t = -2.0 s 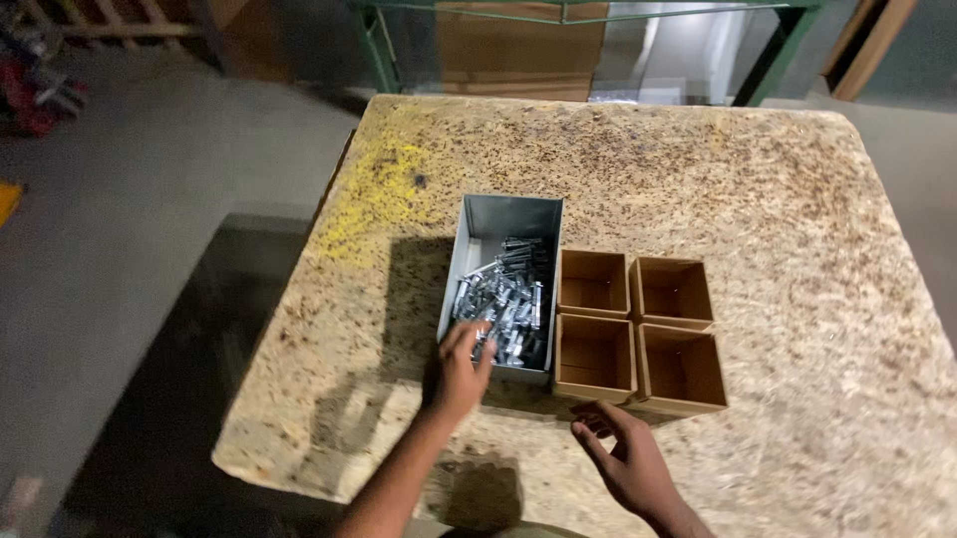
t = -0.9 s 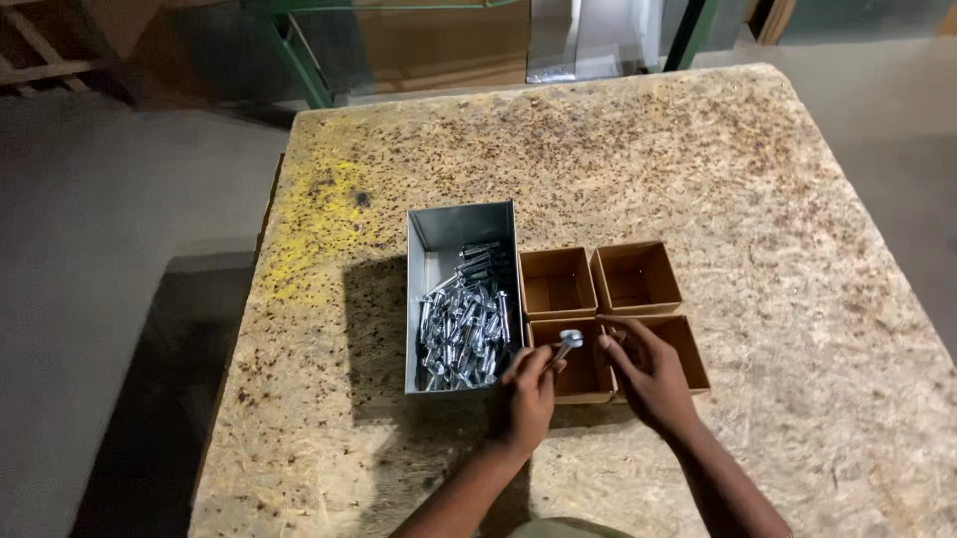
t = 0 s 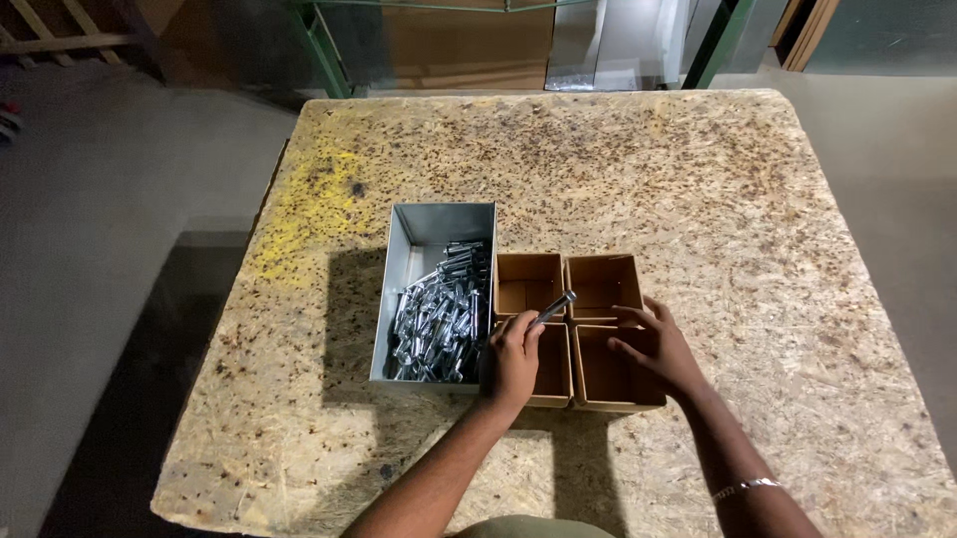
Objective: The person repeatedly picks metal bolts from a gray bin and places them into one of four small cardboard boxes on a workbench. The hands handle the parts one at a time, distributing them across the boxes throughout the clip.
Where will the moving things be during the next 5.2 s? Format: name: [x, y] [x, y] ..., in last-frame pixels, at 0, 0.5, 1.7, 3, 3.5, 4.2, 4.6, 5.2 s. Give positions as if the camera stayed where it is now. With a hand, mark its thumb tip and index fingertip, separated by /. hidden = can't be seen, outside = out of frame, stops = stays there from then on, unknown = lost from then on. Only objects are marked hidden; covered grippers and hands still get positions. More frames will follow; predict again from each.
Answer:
steel anchor bolt: [550, 311] [555, 317] [555, 314] [570, 308] stops
left hand: [540, 325]/[539, 318] [545, 329]/[545, 321] [543, 326]/[546, 319] [562, 326]/[552, 323] stops
right hand: [611, 347]/[614, 311] [610, 329]/[618, 312] [614, 337]/[634, 279] [592, 285]/[592, 298] [589, 282]/[585, 280] [590, 284]/[586, 274] [591, 296]/[584, 283] [593, 286]/[586, 278]

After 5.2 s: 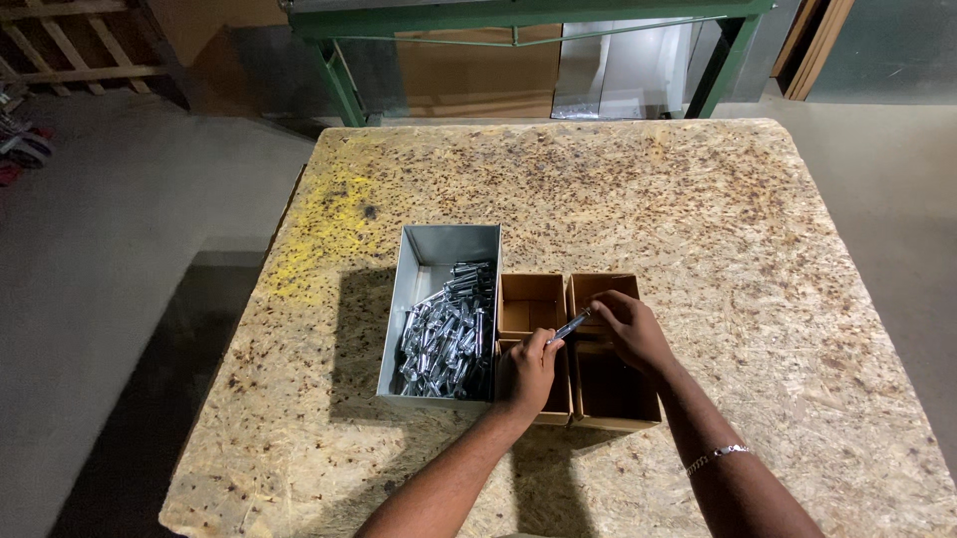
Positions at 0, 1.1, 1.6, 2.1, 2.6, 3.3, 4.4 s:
steel anchor bolt: [570, 326] [570, 326] [570, 326] [568, 327] [565, 327] [524, 339] hidden
left hand: [560, 340]/[552, 341] [559, 341]/[552, 341] [559, 340]/[552, 340] [560, 341]/[553, 340] [559, 339]/[551, 338] [522, 351]/[517, 351] [551, 388]/[541, 386]
right hand: [593, 306]/[587, 298] [592, 304]/[586, 295] [595, 313]/[584, 294] [593, 302]/[583, 290] [586, 300]/[581, 295] [532, 319]/[528, 315] [595, 373]/[588, 369]

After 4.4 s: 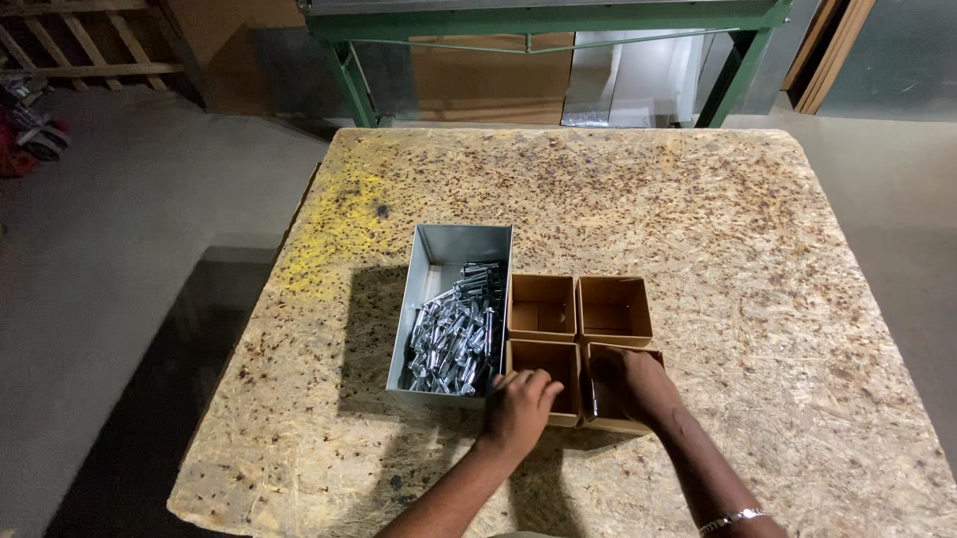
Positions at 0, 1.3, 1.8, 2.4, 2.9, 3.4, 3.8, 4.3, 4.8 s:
steel anchor bolt: hidden [468, 352] [576, 358] [584, 336] stops
left hand: [561, 386]/[551, 385] [469, 350]/[473, 341] [558, 369]/[566, 354] [578, 347]/[572, 358] stops
right hand: [605, 374]/[597, 370] [585, 366]/[583, 363] [596, 341]/[591, 353] [602, 316]/[610, 333] [599, 313]/[595, 311] [597, 303]/[606, 304] [601, 317]/[594, 308] [595, 317]/[599, 297] [605, 302]/[600, 301]

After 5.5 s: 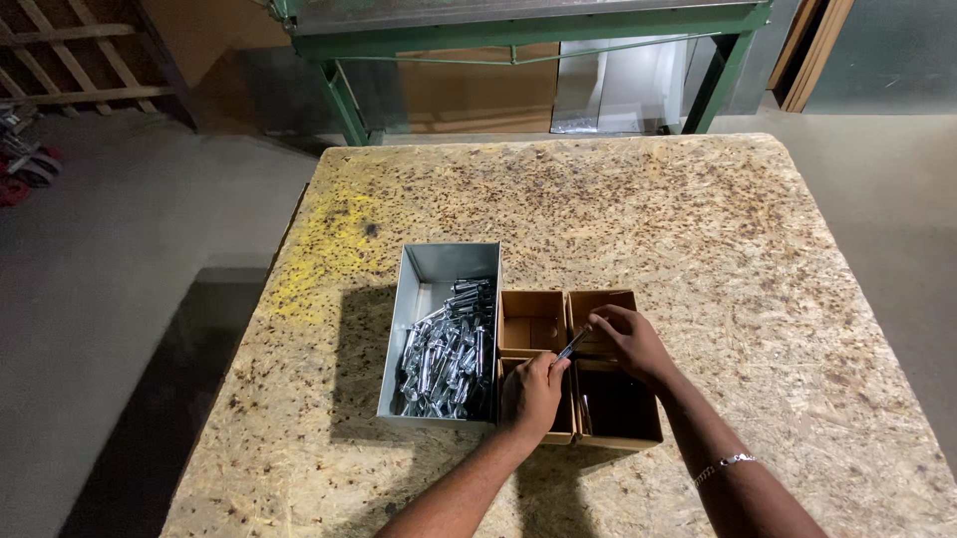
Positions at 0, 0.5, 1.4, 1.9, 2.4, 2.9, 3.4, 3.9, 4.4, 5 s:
steel anchor bolt: [570, 347] [569, 347] [570, 346] [572, 346] [569, 347] [532, 354] [523, 362] [542, 406] [536, 410] [530, 414]
metal anchor sleeve: hidden hidden hidden hidden hidden hidden hidden [604, 385] [601, 422] [601, 422]
left hand: [564, 359]/[561, 371] [562, 360]/[557, 370] [562, 361]/[558, 369] [563, 360]/[558, 372] [562, 361]/[555, 373] [530, 369]/[532, 375] [517, 376]/[522, 383] [536, 395]/[533, 401] [552, 401]/[540, 415] [450, 375]/[432, 352]
right hand: [589, 318]/[584, 313] [585, 320]/[589, 311] [585, 336]/[583, 304] [587, 328]/[584, 312] [592, 306]/[594, 299] [539, 329]/[540, 332] [529, 345]/[526, 332] [614, 365]/[619, 334] [600, 397]/[577, 378] [588, 397]/[581, 386]

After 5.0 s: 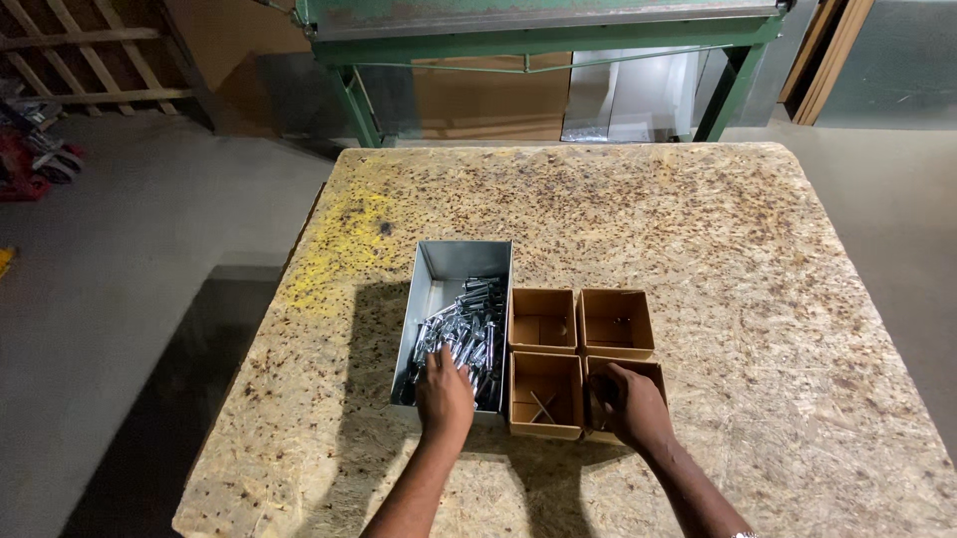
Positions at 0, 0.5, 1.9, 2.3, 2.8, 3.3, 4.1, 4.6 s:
steel anchor bolt: hidden [441, 369] [576, 355] [577, 350] [582, 348] stops
left hand: [462, 368]/[445, 345] [453, 365]/[438, 353] [556, 368]/[559, 371] [559, 370]/[562, 360] [560, 371]/[566, 362] [564, 367]/[567, 359] stops
right hand: [599, 391]/[592, 381] [598, 394]/[586, 373] [584, 335]/[590, 336] [591, 330]/[589, 329] [599, 327]/[598, 321] [601, 332]/[600, 311] [600, 316]/[597, 313] [602, 310]/[596, 307]

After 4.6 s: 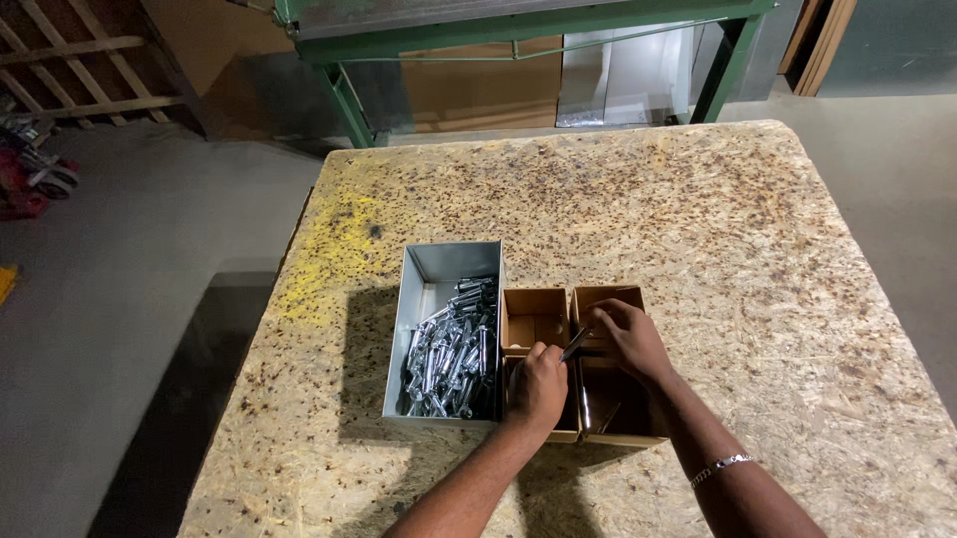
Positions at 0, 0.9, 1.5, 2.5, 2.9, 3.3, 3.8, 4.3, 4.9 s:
steel anchor bolt: [574, 342] [575, 341] [535, 353] [526, 399] [523, 418] [523, 418] hidden hidden hidden
steel anchor bolt: hidden hidden hidden hidden [480, 339] [480, 340] [533, 355] [565, 366] [569, 352]
left hand: [562, 366]/[560, 362] [562, 364]/[562, 361] [529, 374]/[528, 376] [530, 390]/[532, 396] [490, 362]/[480, 358] [483, 355]/[480, 355] [530, 373]/[525, 354] [548, 384]/[552, 365] [555, 377]/[557, 362]
right hand: [593, 309]/[587, 305] [588, 310]/[584, 308] [548, 308]/[548, 311] [601, 379]/[597, 374] [591, 399]/[589, 367] [588, 389]/[591, 377] [572, 355]/[566, 361] [581, 350]/[579, 352] [584, 325]/[584, 324]

